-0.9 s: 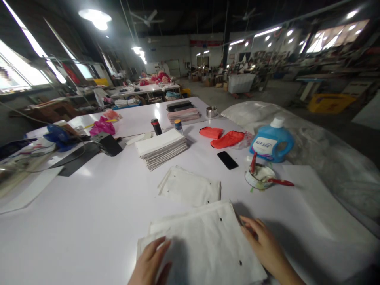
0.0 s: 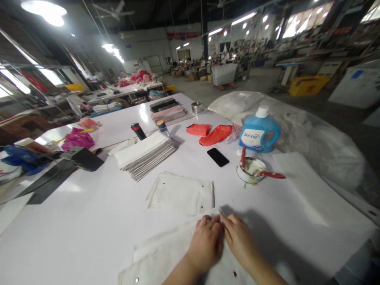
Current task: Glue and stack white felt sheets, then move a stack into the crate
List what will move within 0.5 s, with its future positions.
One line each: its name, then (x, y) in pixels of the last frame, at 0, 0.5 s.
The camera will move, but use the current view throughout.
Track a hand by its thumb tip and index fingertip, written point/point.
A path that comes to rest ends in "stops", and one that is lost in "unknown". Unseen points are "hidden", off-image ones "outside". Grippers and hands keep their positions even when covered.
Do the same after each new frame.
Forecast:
right hand: (228, 226)/(219, 218) (228, 233)/(222, 231)

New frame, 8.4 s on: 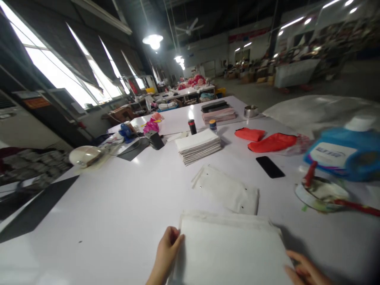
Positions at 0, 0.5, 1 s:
stack of white felt sheets: (230, 253) (229, 260) (228, 261)

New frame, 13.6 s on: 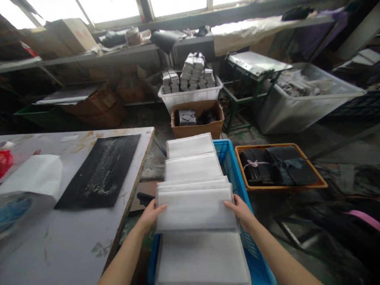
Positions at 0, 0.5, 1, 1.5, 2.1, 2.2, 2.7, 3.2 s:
stack of white felt sheets: (195, 207) (196, 209) (200, 261) (198, 284) (199, 209) (199, 209) (195, 203) (195, 203)
left hand: (166, 205)/(163, 201) (160, 214)/(157, 214) (162, 267)/(159, 267) outside/(157, 279) (167, 220)/(164, 211) (166, 219)/(163, 211) (167, 212)/(162, 207) (175, 215)/(178, 204)
right hand: (224, 202)/(226, 197) (241, 223)/(240, 221) (240, 260)/(244, 263) (248, 282)/(250, 281) (231, 210)/(233, 207) (230, 210)/(232, 207) (224, 201)/(225, 196) (219, 209)/(217, 197)

